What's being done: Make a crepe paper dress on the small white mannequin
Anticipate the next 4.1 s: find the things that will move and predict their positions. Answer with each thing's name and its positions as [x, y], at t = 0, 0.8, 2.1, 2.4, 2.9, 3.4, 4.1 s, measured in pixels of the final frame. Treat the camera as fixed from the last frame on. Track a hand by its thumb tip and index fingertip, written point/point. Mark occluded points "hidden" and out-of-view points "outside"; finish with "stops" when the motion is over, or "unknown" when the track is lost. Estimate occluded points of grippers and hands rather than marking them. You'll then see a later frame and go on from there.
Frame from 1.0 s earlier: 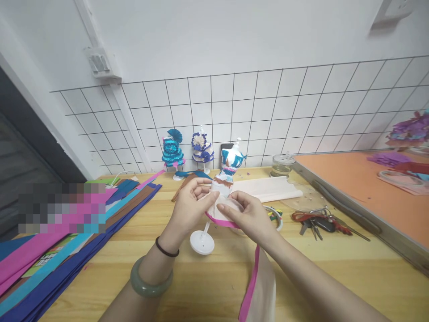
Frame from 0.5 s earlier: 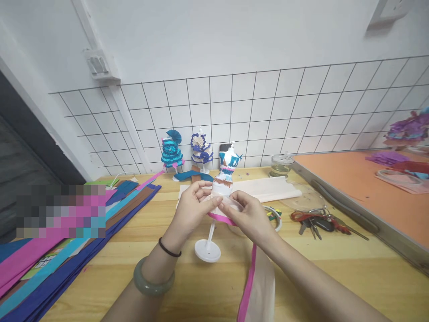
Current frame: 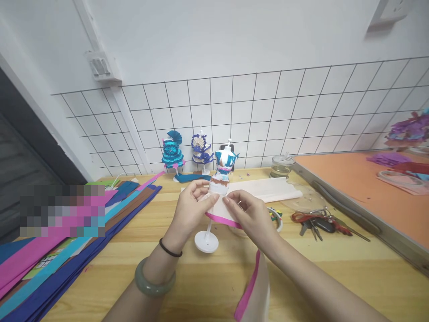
cream crepe paper strip with pink trim: [261, 260] [261, 255] [256, 248] [258, 247] [257, 242] stops
left hand: [218, 193]/[211, 183] [221, 195]/[214, 183] [226, 196]/[218, 183] [226, 198]/[219, 184] [226, 199]/[218, 186] [227, 200]/[220, 184] [223, 197]/[216, 179]
right hand: [227, 199]/[227, 205] [225, 200]/[221, 204] [227, 197]/[233, 202] [226, 198]/[234, 201] [226, 199]/[236, 200] [225, 199]/[233, 203] [226, 199]/[228, 206]

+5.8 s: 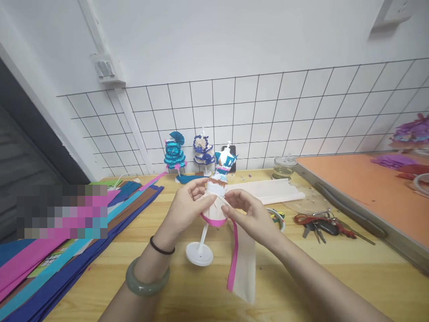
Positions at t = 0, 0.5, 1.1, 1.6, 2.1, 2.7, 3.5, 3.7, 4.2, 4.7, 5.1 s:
cream crepe paper strip with pink trim: [243, 241] [255, 250] [255, 249] [255, 248] [255, 247] [256, 246] [247, 255] [250, 269] [247, 272] [256, 250] [253, 249]
left hand: [217, 195]/[211, 179] [217, 196]/[213, 177] [218, 197]/[213, 177] [221, 198]/[215, 179] [223, 199]/[217, 181] [224, 201]/[218, 181] [218, 192]/[208, 179] [218, 192]/[209, 180] [214, 190]/[206, 179] [218, 195]/[212, 177] [221, 198]/[215, 181]
right hand: [225, 206]/[225, 199] [227, 202]/[226, 205] [225, 204]/[224, 207] [225, 204]/[225, 207] [225, 202]/[228, 207] [226, 201]/[234, 207] [221, 216]/[224, 203] [222, 217]/[215, 215] [220, 226]/[211, 214] [225, 204]/[227, 209] [227, 203]/[227, 207]

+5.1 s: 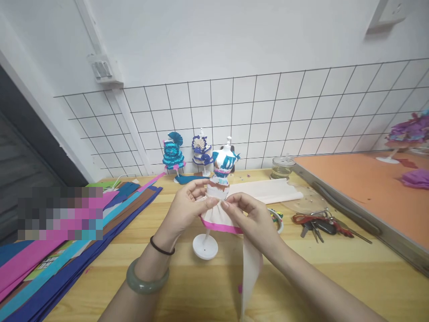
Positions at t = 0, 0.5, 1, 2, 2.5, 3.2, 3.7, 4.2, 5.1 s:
cream crepe paper strip with pink trim: [251, 250] [253, 250] [249, 245] [249, 245] [251, 245] [250, 242] [251, 243] [239, 246] [217, 207]
left hand: [219, 199]/[213, 182] [220, 201]/[216, 184] [219, 200]/[214, 181] [219, 198]/[217, 181] [219, 198]/[215, 180] [222, 200]/[218, 182] [223, 200]/[221, 186] [217, 196]/[212, 184] [216, 195]/[214, 185]
right hand: [225, 203]/[225, 208] [225, 203]/[227, 208] [227, 206]/[224, 208] [224, 207]/[222, 210] [226, 205]/[222, 207] [226, 203]/[228, 205] [226, 203]/[230, 205] [226, 214]/[223, 199] [220, 228]/[210, 228]

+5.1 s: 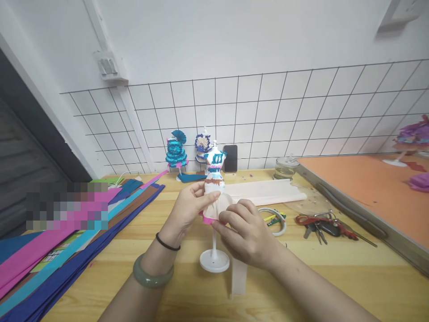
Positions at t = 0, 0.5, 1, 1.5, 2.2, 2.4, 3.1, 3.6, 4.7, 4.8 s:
small white mannequin with blue paper bodice: [214, 190] [219, 192] [221, 193] [217, 193] [216, 193] [218, 194] stops
cream crepe paper strip with pink trim: [221, 206] [224, 219] [225, 221] [224, 218] [234, 222] stops
left hand: [220, 193]/[218, 184] [227, 199]/[224, 182] [230, 205]/[226, 184] [224, 202]/[220, 176] [222, 202]/[212, 171] [224, 205]/[215, 172] [225, 205]/[215, 171] stops
right hand: [224, 227]/[214, 226] [228, 202]/[230, 202] [229, 204]/[231, 202] [231, 203]/[229, 203] [231, 209]/[226, 217] [230, 207]/[229, 216] [229, 206]/[230, 212] [231, 204]/[231, 212] [228, 207]/[228, 215] [228, 207]/[230, 215]

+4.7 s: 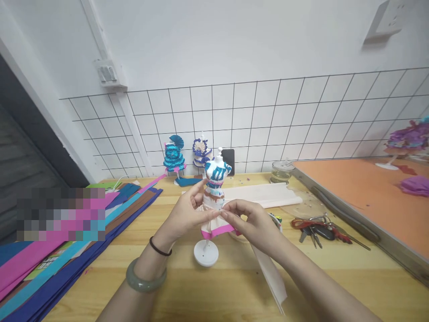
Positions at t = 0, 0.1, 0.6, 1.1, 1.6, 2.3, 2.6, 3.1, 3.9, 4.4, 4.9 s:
small white mannequin with blue paper bodice: [213, 201] [214, 202] [212, 201] [215, 204] [215, 202] [226, 209] [227, 210] [223, 207] [213, 200] [214, 203] [216, 205]
cream crepe paper strip with pink trim: [226, 225] [226, 227] [224, 225] [228, 230] [226, 230] [233, 239] [234, 239] [229, 235] [221, 221] [223, 229] [224, 232]
left hand: [221, 212]/[212, 178] [221, 212]/[211, 178] [217, 211]/[207, 175] [216, 212]/[205, 174] [214, 210]/[209, 176] [235, 221]/[223, 185] [237, 226]/[234, 197] [228, 221]/[216, 178] [217, 209]/[204, 172] [214, 211]/[204, 173] [217, 214]/[205, 174]
right hand: [223, 212]/[223, 220] [222, 212]/[225, 220] [227, 213]/[225, 221] [228, 215]/[227, 227] [229, 214]/[228, 206] [230, 205]/[227, 207] [229, 208]/[226, 206] [228, 208]/[220, 210] [232, 214]/[223, 199] [226, 215]/[223, 224] [224, 218]/[220, 222]

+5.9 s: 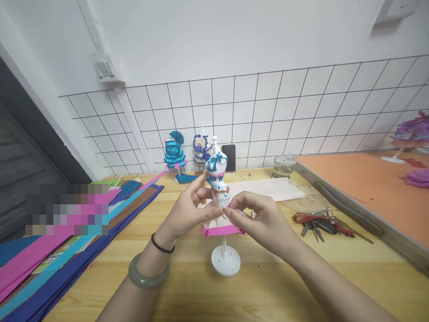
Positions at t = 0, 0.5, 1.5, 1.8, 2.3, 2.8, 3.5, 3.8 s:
left hand: [222, 210]/[211, 170] [221, 208]/[214, 174] [223, 212]/[221, 182] [221, 210]/[216, 177] [220, 212]/[218, 179] [220, 215]/[218, 179] [220, 215]/[218, 181] [220, 215]/[218, 184]
right hand: [227, 210]/[231, 216] [228, 212]/[228, 215] [228, 211]/[226, 214] [230, 208]/[226, 209] [229, 216]/[226, 226] [226, 216]/[223, 221] stops

